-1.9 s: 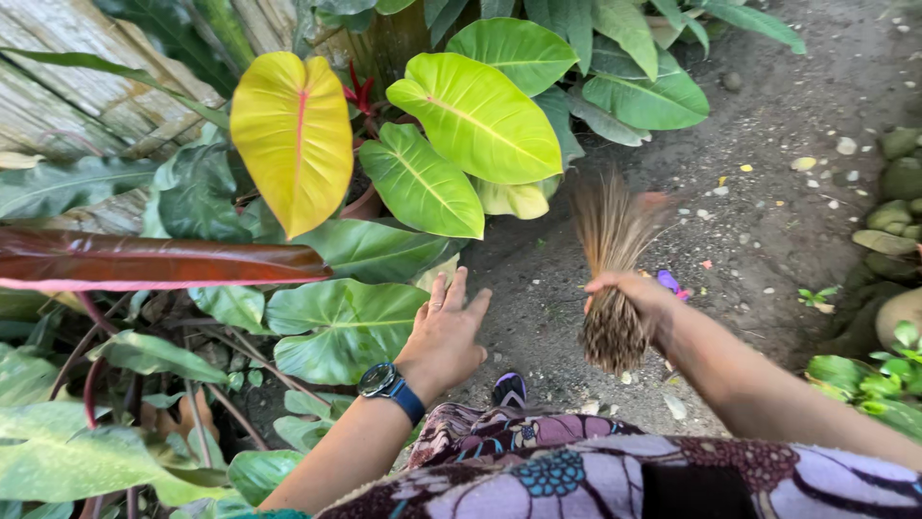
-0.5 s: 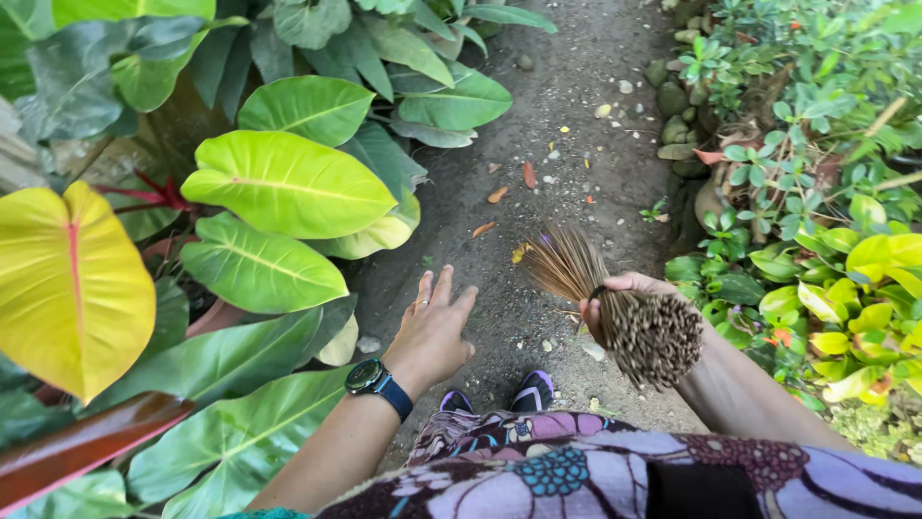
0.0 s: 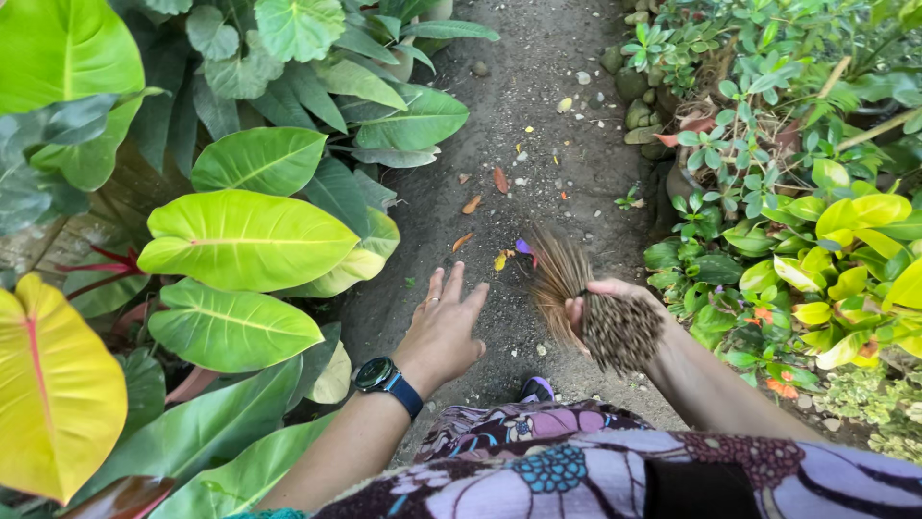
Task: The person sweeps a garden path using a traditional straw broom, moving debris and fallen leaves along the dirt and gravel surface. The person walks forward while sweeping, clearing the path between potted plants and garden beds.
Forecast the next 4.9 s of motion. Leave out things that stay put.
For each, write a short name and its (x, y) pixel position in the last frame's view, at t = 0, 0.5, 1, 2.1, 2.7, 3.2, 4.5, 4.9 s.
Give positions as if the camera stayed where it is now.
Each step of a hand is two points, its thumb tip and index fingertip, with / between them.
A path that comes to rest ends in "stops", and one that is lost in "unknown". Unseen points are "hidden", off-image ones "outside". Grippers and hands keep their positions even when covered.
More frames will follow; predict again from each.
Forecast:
straw broom: (594, 306) (631, 278) (643, 243) (592, 145) (574, 136) (565, 168) (537, 84) (521, 63)
left hand: (477, 351)/(483, 285) (521, 316)/(528, 250) (517, 254)/(531, 194) (471, 179)/(485, 131) (461, 181)/(472, 130) (446, 172)/(456, 120) (443, 110)/(440, 66) (449, 87)/(441, 47)
right hand: (594, 284)/(573, 297) (620, 253)/(610, 257) (640, 217)/(633, 220) (592, 124)/(572, 144) (572, 117)/(552, 137) (559, 153)/(551, 180) (533, 81)/(534, 99) (512, 71)/(515, 87)

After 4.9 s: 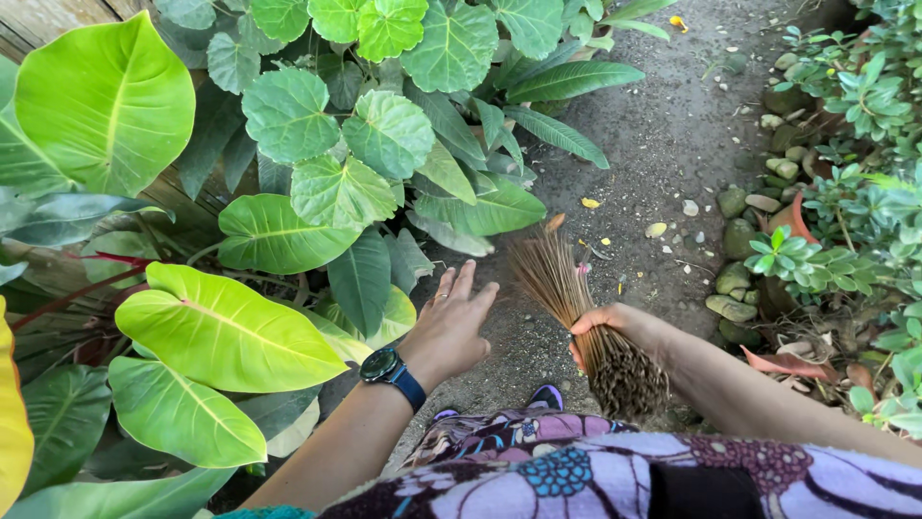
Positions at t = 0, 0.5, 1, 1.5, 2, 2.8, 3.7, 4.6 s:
straw broom: (588, 324) (568, 291) (608, 303) (645, 293) (670, 304) (690, 313) (761, 367) (768, 341)
left hand: (477, 348)/(492, 284) (500, 329)/(509, 266) (510, 333)/(519, 268) (527, 333)/(538, 271) (537, 328)/(553, 264) (564, 329)/(587, 270) (623, 334)/(658, 279) (663, 284)/(704, 238)
right hand: (572, 331)/(568, 347) (556, 275)/(547, 286) (596, 297)/(591, 306) (644, 288)/(634, 296) (665, 310)/(665, 328) (676, 325)/(674, 335) (765, 346)/(739, 351) (739, 309)/(732, 316)

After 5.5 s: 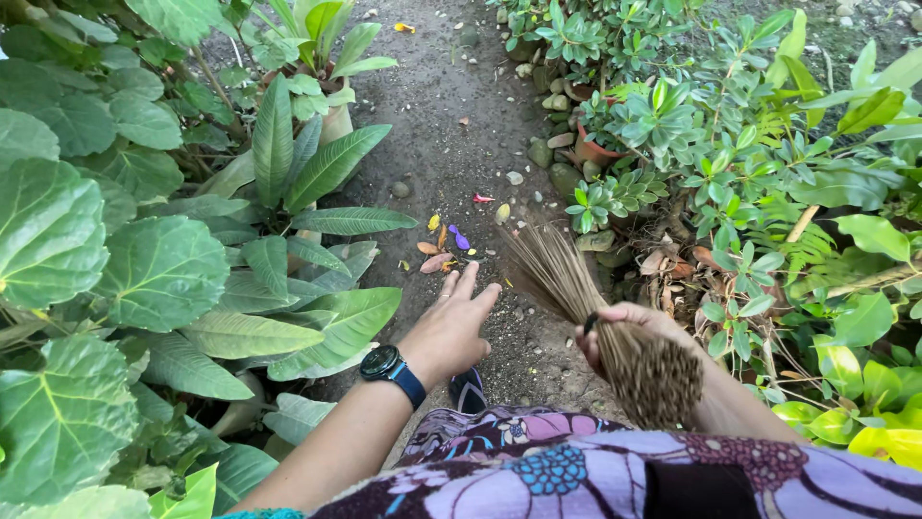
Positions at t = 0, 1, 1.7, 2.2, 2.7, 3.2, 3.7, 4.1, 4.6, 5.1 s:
straw broom: (605, 326) (645, 343) (637, 377) (629, 372) (625, 356) (580, 330) (537, 273) (543, 241) (551, 180) (579, 163)
left hand: (481, 350)/(497, 284) (508, 354)/(533, 292) (521, 382)/(547, 319) (512, 384)/(535, 317) (495, 374)/(510, 307) (464, 358)/(476, 291) (426, 333)/(434, 268) (423, 293)/(427, 232) (459, 227)/(452, 170) (463, 216)/(451, 165)
right hand: (600, 311)/(584, 328) (654, 315)/(640, 306) (607, 367)/(608, 379) (601, 339)/(597, 351) (613, 319)/(618, 331) (578, 313)/(559, 332) (537, 262)/(525, 275) (522, 220)/(521, 228) (531, 168)/(533, 176) (580, 165)/(588, 181)

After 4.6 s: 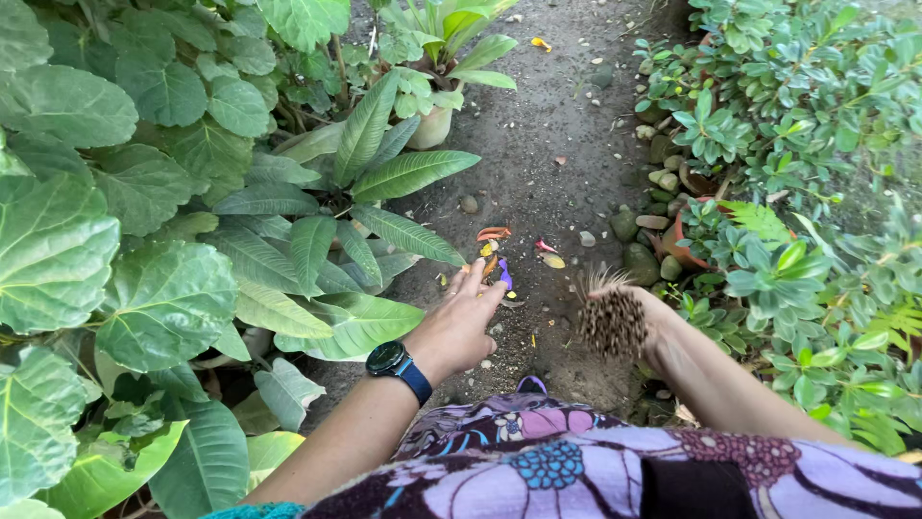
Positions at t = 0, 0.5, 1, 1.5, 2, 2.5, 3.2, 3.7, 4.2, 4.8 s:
straw broom: (611, 317) (647, 331) (624, 318) (585, 327) (598, 305) (598, 277) (660, 293) (621, 269) (551, 183) (557, 152)
left hand: (485, 346)/(504, 280) (494, 336)/(505, 273) (482, 354)/(485, 286) (478, 351)/(488, 284) (481, 361)/(482, 292) (487, 358)/(488, 289) (520, 333)/(525, 270) (524, 301)/(529, 237) (491, 213)/(495, 158) (486, 156)/(489, 106)
right hand: (595, 295)/(593, 302) (647, 335)/(649, 354) (628, 332)/(630, 345) (571, 324)/(571, 337) (599, 311)/(601, 322) (604, 294)/(604, 299) (663, 306)/(654, 308) (611, 274)/(610, 287) (534, 179)/(537, 195) (543, 145)/(542, 160)

